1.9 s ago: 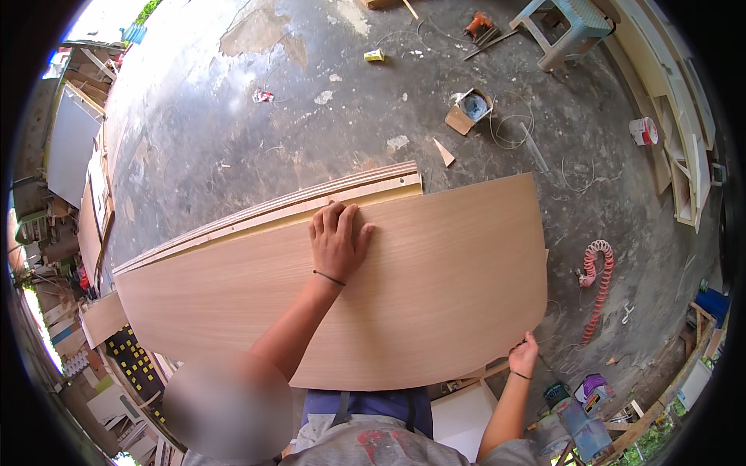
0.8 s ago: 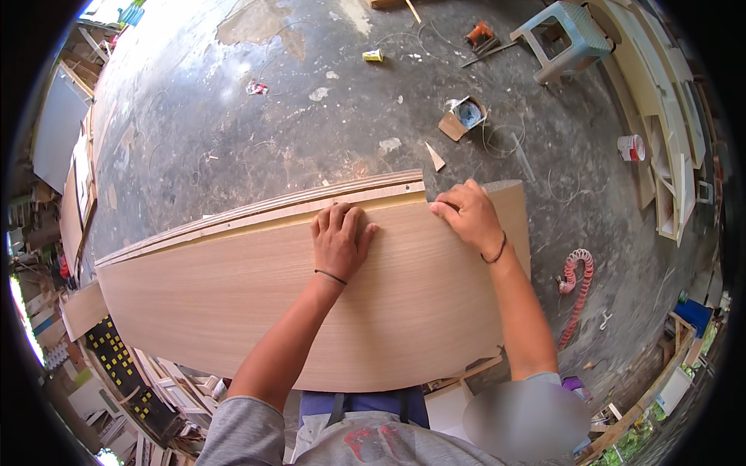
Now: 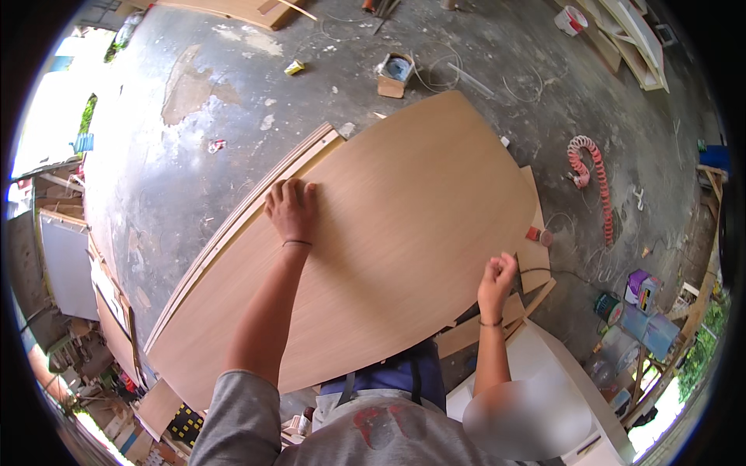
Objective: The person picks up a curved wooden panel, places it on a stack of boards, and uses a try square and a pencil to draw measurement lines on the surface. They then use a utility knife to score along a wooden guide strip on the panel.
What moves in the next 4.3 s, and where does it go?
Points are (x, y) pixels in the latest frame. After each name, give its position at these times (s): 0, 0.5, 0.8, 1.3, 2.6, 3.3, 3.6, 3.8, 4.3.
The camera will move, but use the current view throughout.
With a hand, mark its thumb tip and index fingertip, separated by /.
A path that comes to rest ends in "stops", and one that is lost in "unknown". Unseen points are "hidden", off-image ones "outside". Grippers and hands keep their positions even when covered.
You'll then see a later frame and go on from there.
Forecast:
large light wood-grain panel: (344, 259) (319, 272) (322, 267) (322, 263) (370, 250) (305, 156) (260, 175) (252, 214) (350, 231)
left hand: (311, 185)/(298, 181) (314, 186)/(299, 181) (314, 187)/(299, 181) (314, 187)/(299, 181) (300, 174)/(285, 170) (281, 166)/(275, 165) (280, 168)/(273, 167) (282, 169)/(275, 170) (289, 167)/(275, 162)
right hand: (493, 261)/(500, 253) (419, 184)/(417, 170) (373, 144)/(374, 140) (364, 142)/(364, 138) (449, 321)/(453, 307) (434, 353)/(433, 340) (419, 350)/(417, 338) (420, 349)/(418, 339) (418, 360)/(418, 340)

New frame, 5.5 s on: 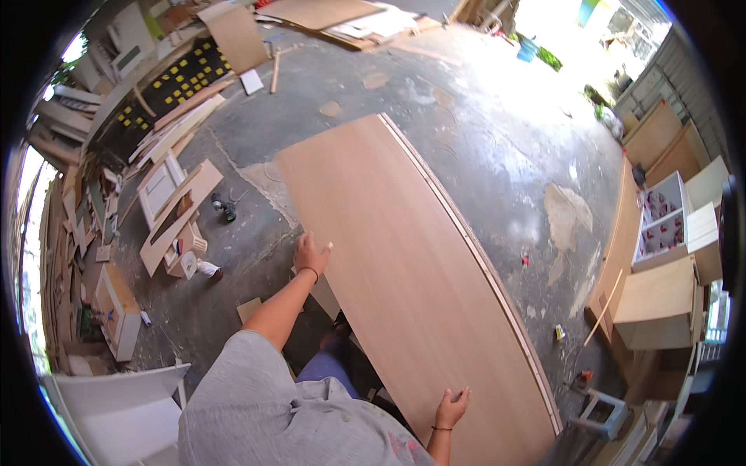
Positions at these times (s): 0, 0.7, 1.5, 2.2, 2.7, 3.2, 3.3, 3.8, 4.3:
large light wood-grain panel: (410, 285) (463, 352) (482, 356) (485, 344) (423, 273) outside stops
left hand: (327, 247)/(305, 235) (322, 239)/(325, 247) (304, 199)/(306, 203) (284, 156)/(285, 162) (296, 189)/(301, 196) (307, 224)/(310, 236) (308, 233)/(304, 247) (372, 283)/(368, 279) (372, 353)/(372, 343)
right hand: (449, 389)/(467, 385) (424, 431)/(419, 432) (410, 413)/(407, 413) (413, 413)/(406, 416) (422, 413)/(420, 411) (393, 426)/(392, 430) (382, 426)/(385, 428) (268, 377)/(266, 373) (253, 330)/(252, 325)

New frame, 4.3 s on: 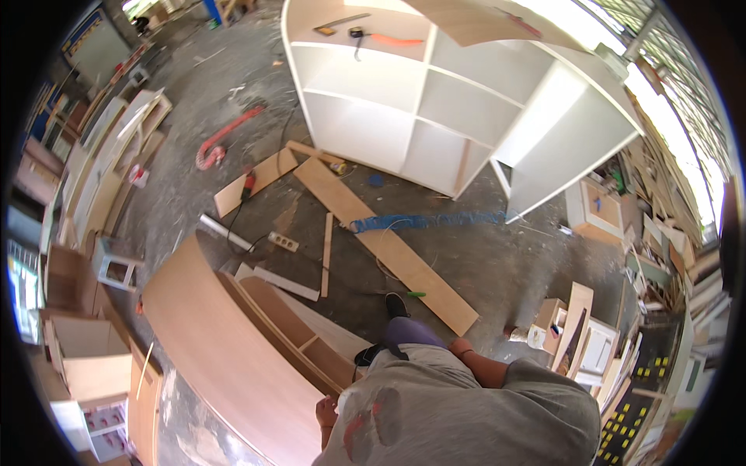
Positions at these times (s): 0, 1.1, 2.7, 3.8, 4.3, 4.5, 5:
metal try square with yellow handle: (336, 23) (336, 23) (272, 31) (153, 243) (167, 329) (176, 348) (178, 343)
left hand: (327, 396)/(331, 400) (278, 343)/(288, 344) (232, 256)/(235, 265) (162, 264)/(166, 261) (168, 345)/(172, 351) (173, 359)/(176, 364) (172, 357)/(175, 358)
right hand: (447, 347)/(450, 347) (324, 89)/(326, 85) (269, 42)/(274, 37) (186, 196)/(176, 194) (181, 305)/(180, 301) (193, 327)/(188, 325) (198, 322)/(190, 320)

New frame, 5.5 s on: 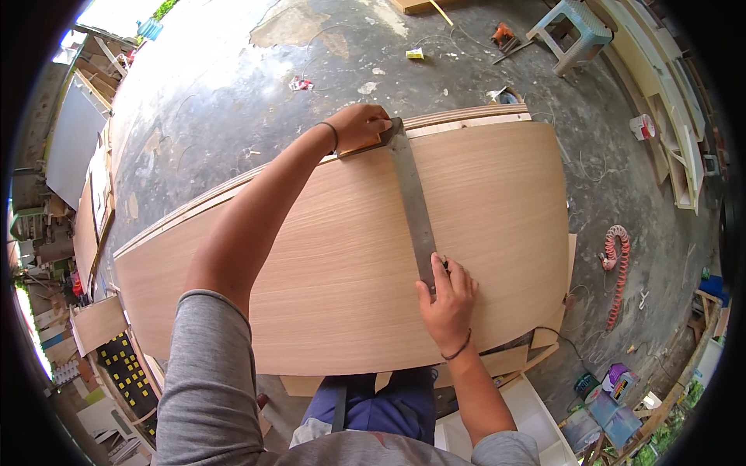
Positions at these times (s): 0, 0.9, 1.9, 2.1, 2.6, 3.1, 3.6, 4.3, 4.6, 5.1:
short dark pencil: (446, 266) (442, 272) (443, 270) (443, 269) (473, 294) (442, 231) (437, 233) (441, 232) (442, 231) (439, 158)
left hand: (389, 124)/(386, 123) (398, 149)/(391, 123) (351, 147)/(353, 133) (353, 157)/(353, 137) (360, 160)/(353, 139) (377, 163)/(359, 134) (364, 165)/(352, 137) (368, 168)/(356, 142) (371, 170)/(357, 143) (384, 185)/(358, 144)
right hand: (422, 284)/(437, 256) (423, 284)/(433, 261) (424, 285)/(434, 263) (424, 286)/(435, 263) (452, 309)/(463, 287) (426, 247)/(434, 225) (422, 249)/(427, 227) (423, 250)/(429, 226) (425, 250)/(431, 225) (438, 163)/(437, 154)

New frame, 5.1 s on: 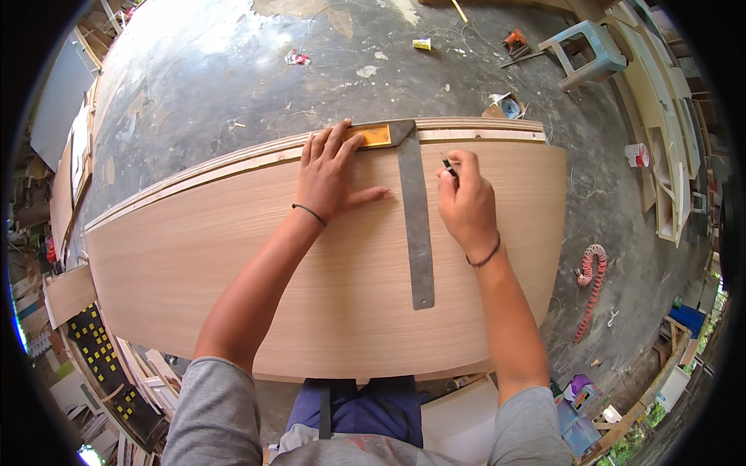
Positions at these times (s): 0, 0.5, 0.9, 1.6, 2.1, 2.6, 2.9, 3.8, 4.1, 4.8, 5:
metal try square with yellow handle: (414, 193) (414, 193) (414, 194) (413, 194) (413, 194) (413, 194) (414, 194) (466, 241) (462, 367) (423, 341) (418, 332)
short dark pencil: (450, 169) (429, 150) (425, 166) (433, 270) (434, 285) (431, 216) (423, 147) (494, 369) hidden hidden hidden
left hand: (384, 188)/(361, 139) (385, 189)/(362, 139) (383, 190)/(362, 138) (410, 198)/(362, 140) unknown
right hand: (448, 175)/(449, 165) (433, 155)/(433, 153) (430, 173)/(433, 172) (439, 281)/(440, 272) (439, 299)/(441, 289) (433, 223)/(436, 221) (429, 151)/(431, 150) (491, 373)/(491, 363) (466, 425)/(453, 416) (416, 377)/(413, 372) (416, 373)/(413, 366)

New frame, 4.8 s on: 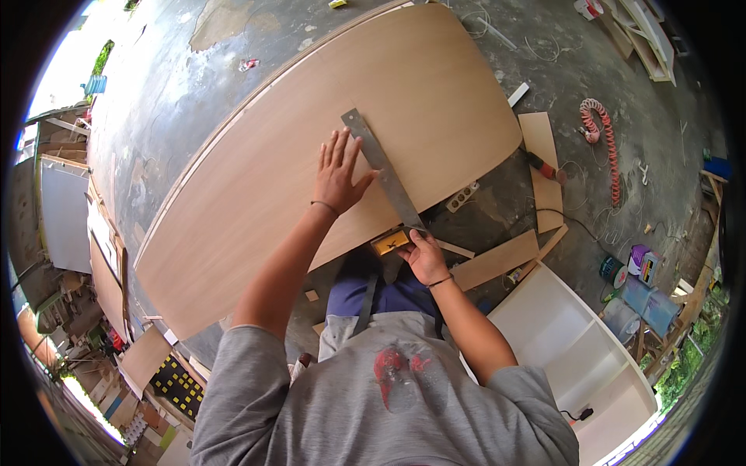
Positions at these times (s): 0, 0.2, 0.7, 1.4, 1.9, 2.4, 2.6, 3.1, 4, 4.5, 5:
short dark pencil: hidden hidden hidden hidden hidden hidden hidden hidden (396, 168) (428, 223) hidden
right hand: (413, 232)/(409, 228) (411, 228)/(407, 223) (411, 229)/(406, 221) (411, 228)/(407, 222) (413, 226)/(409, 221) (412, 227)/(408, 221) (411, 226)/(406, 221) (447, 232)/(444, 229) (399, 172)/(401, 167) (432, 223)/(431, 219) (413, 221)/(410, 219)

